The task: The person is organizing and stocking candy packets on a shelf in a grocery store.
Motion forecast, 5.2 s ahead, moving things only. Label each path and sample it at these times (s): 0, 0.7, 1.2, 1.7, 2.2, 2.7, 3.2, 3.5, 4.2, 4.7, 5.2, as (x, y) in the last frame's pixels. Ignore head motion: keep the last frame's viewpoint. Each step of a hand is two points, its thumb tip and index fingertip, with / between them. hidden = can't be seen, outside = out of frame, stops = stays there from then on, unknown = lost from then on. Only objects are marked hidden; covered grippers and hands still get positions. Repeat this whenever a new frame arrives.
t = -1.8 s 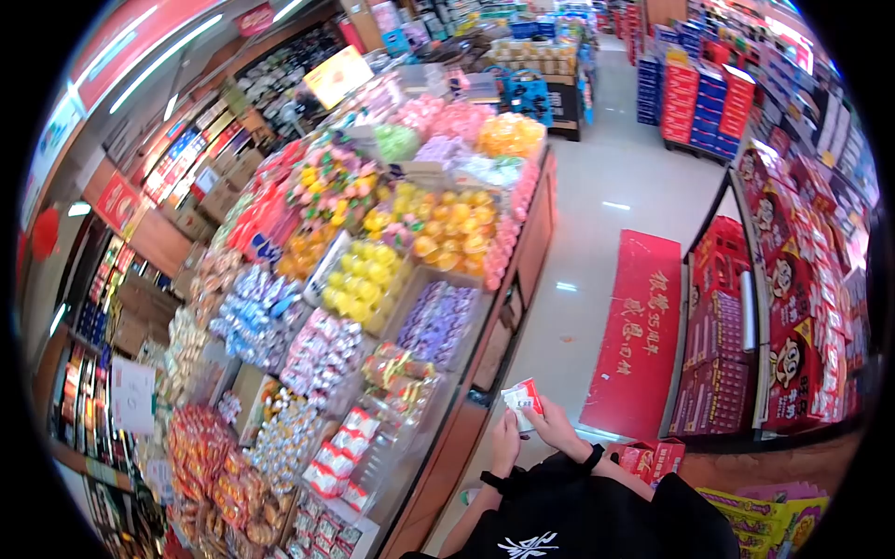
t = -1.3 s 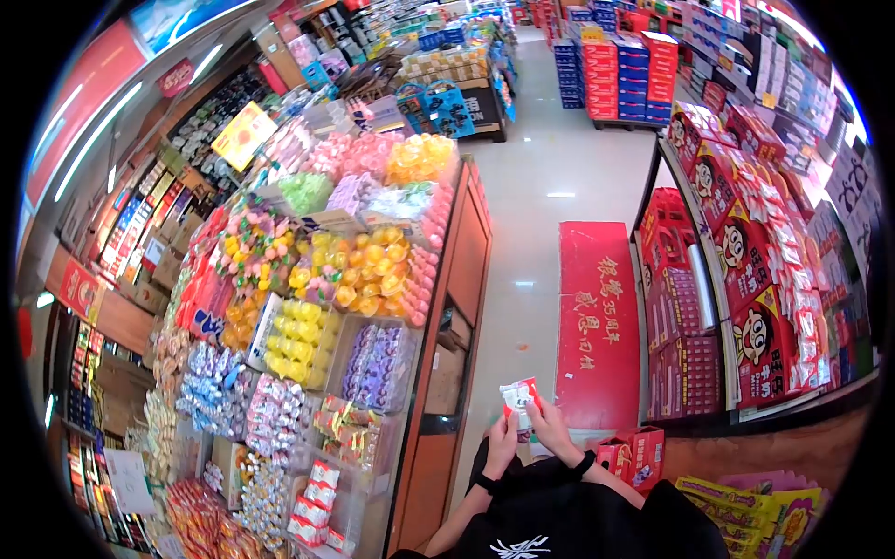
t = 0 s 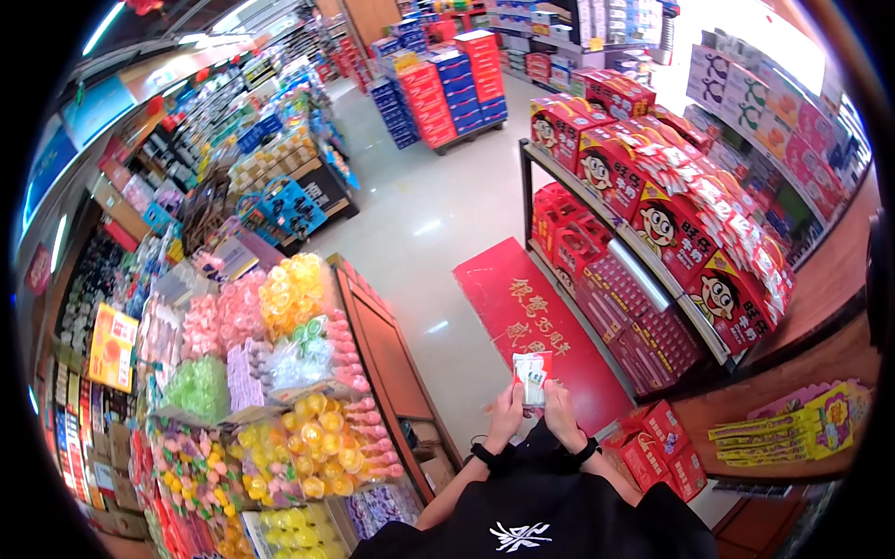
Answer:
red and white candy packet: (531, 377) (571, 322) (615, 270) (634, 245) (636, 195) (627, 124) (629, 125) (630, 124) (638, 122) stops
left hand: (518, 381)/(529, 388) (561, 313)/(569, 327) (609, 258)/(612, 272) (629, 233)/(632, 244) (633, 188)/(635, 192) (620, 109)/(621, 108) (623, 110)/(624, 114) (622, 109)/(624, 112) (635, 176)/(633, 180) (664, 245)/(658, 251) (665, 350)/(656, 354)
right hand: (550, 377)/(539, 390) (588, 318)/(576, 325) (633, 261)/(621, 271) (653, 237)/(642, 245) (655, 186)/(644, 190) (628, 116)/(633, 115) (628, 113)/(632, 117) (629, 114)/(634, 117) (629, 175)/(632, 177) (655, 243)/(657, 243) (658, 353)/(662, 354)

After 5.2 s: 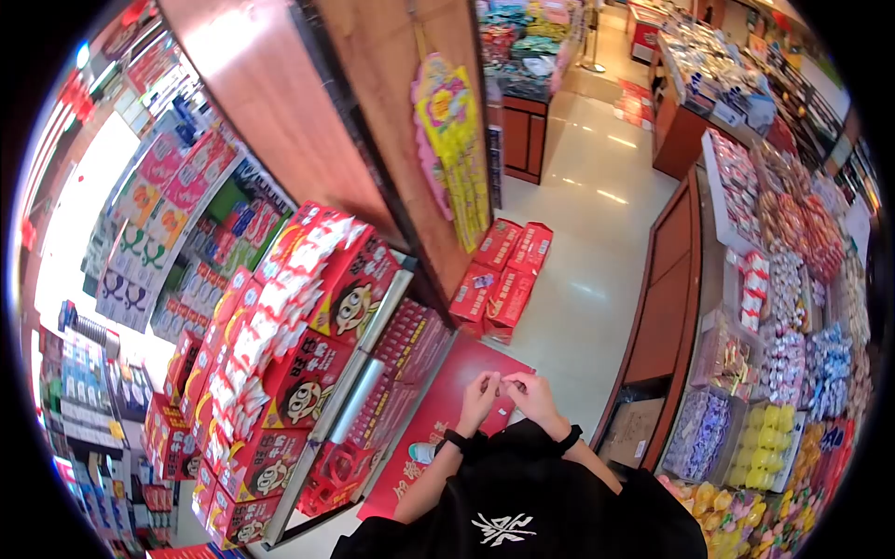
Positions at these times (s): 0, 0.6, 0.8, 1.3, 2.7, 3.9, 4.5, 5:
red and white candy packet: hidden (733, 254) (733, 254) (733, 254) (733, 254) hidden (747, 249) (747, 236)
left hand: (496, 371)/(501, 378) (586, 353)/(585, 356) (610, 334)/(609, 336) (638, 266)/(635, 267) (732, 230)/(730, 234) (759, 241)/(746, 238) (758, 234)/(750, 239) (753, 219)/(750, 221)
right hand: (509, 381)/(505, 375) (591, 363)/(587, 357) (619, 347)/(615, 342) (642, 276)/(639, 273) (738, 231)/(736, 228) (742, 253)/(733, 263) (752, 236)/(751, 235) (757, 220)/(757, 226)

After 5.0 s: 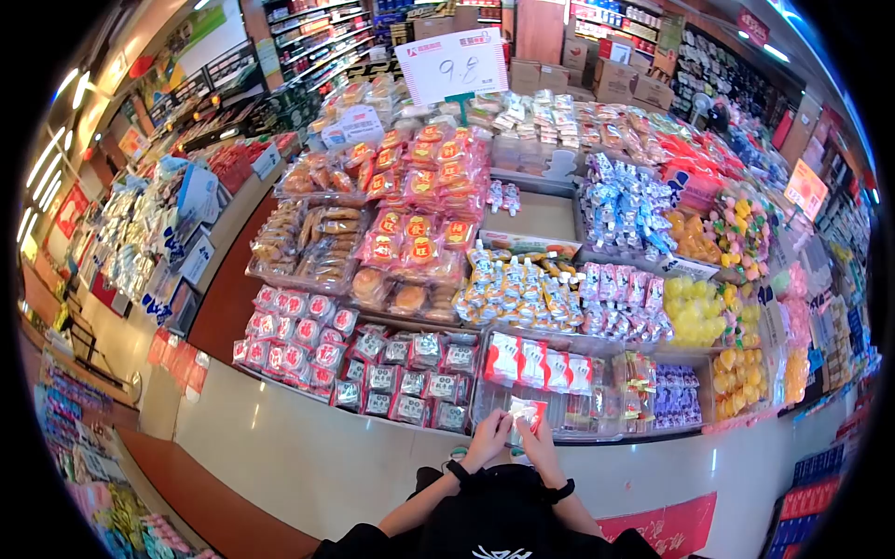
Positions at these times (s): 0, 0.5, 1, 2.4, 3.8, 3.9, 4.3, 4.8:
red and white candy packet: (526, 418) (547, 433) (620, 478) outside (759, 547) (760, 552) hidden hidden
left hand: (509, 415)/(507, 417) (536, 425)/(535, 429) (613, 467)/(608, 474) (699, 553)/(687, 557) (755, 537)/(747, 542) (757, 543)/(749, 548) outside unknown
right hand: (521, 417)/(523, 409) (558, 437)/(546, 437) (635, 484)/(619, 483) outside (753, 553)/(743, 552) (751, 558)/(742, 558) outside unknown

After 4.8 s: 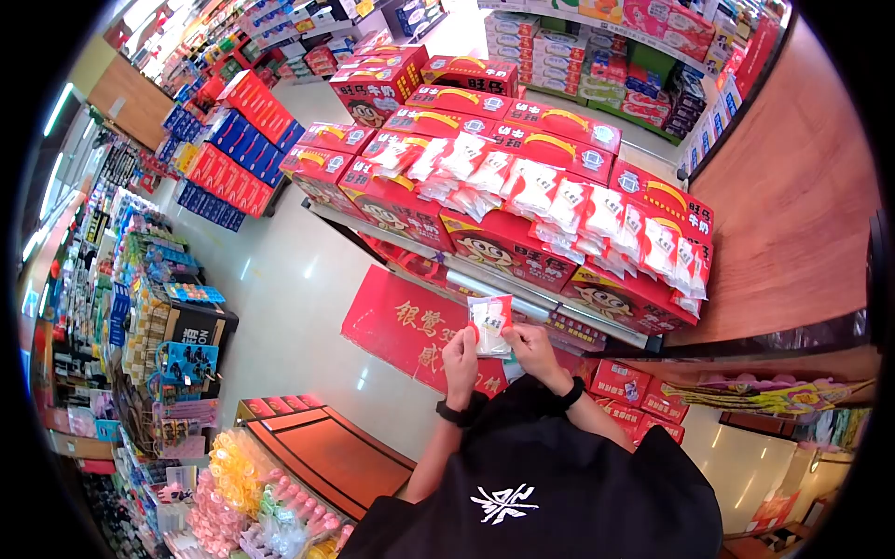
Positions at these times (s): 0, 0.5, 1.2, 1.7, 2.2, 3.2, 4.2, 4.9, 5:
red and white candy packet: (491, 324) (427, 225) (351, 127) (367, 120) (369, 113) (428, 141) hidden hidden hidden
left hand: (467, 326)/(479, 335) (430, 257)/(438, 253) (376, 151)/(381, 143) (388, 144)/(391, 137) (386, 151)/(387, 141) (565, 375)/(561, 380) (603, 525)/(595, 526) (660, 552)/(653, 551) (663, 556)/(656, 554)
right hand: (504, 325)/(510, 335) (453, 245)/(455, 264) (380, 161)/(393, 143) (395, 153)/(407, 140) (401, 155)/(414, 139) (562, 392)/(564, 386) (591, 530)/(595, 525) (650, 558)/(653, 553) outside/(655, 556)

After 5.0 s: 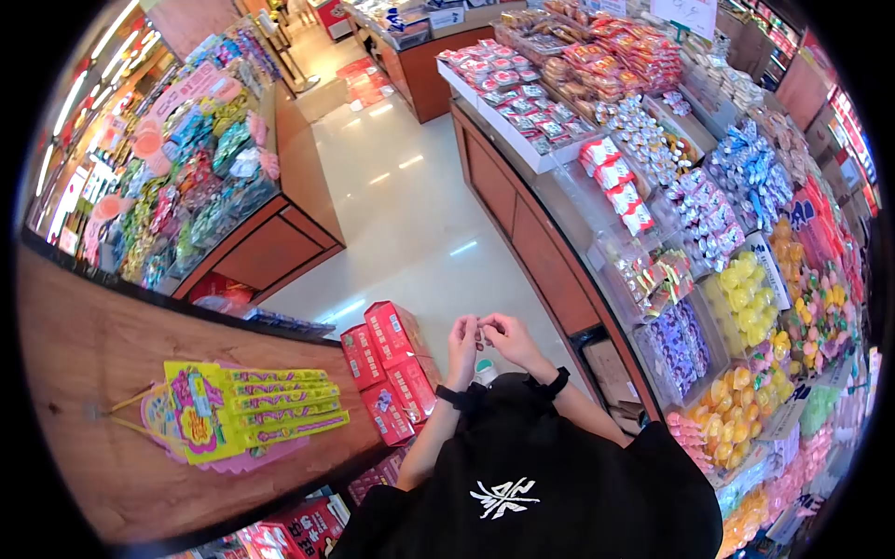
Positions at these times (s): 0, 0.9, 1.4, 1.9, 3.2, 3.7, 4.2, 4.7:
red and white candy packet: (598, 154) (598, 154) (598, 154) (598, 154) (605, 152) (599, 179) (609, 257) (600, 361)
left hand: (470, 314)/(478, 318) (532, 204)/(537, 213) (569, 139)/(574, 147) (589, 114)/(593, 121) (595, 123)/(596, 121) (598, 144)/(593, 155) (616, 220)/(608, 231) (614, 339)/(600, 341)
right hand: (486, 324)/(480, 324) (539, 209)/(534, 211) (579, 146)/(573, 147) (603, 118)/(599, 117) (605, 134)/(607, 139) (599, 149)/(610, 158) (615, 229)/(619, 235) (610, 349)/(610, 350)

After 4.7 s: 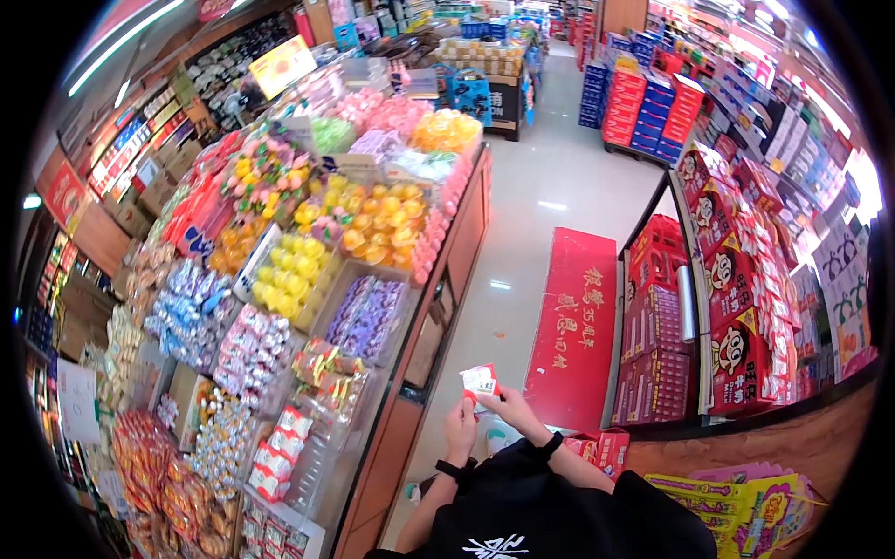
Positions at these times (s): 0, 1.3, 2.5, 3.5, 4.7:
red and white candy packet: (480, 383) (550, 267) (616, 234) (714, 207) (746, 194)
left hand: (468, 396)/(476, 403) (540, 254)/(544, 266) (612, 221)/(611, 230) (716, 193)/(716, 198) (746, 175)/(751, 177)
right hand: (481, 393)/(477, 389) (549, 265)/(547, 264) (620, 218)/(624, 218) (720, 204)/(723, 205) (748, 185)/(754, 190)

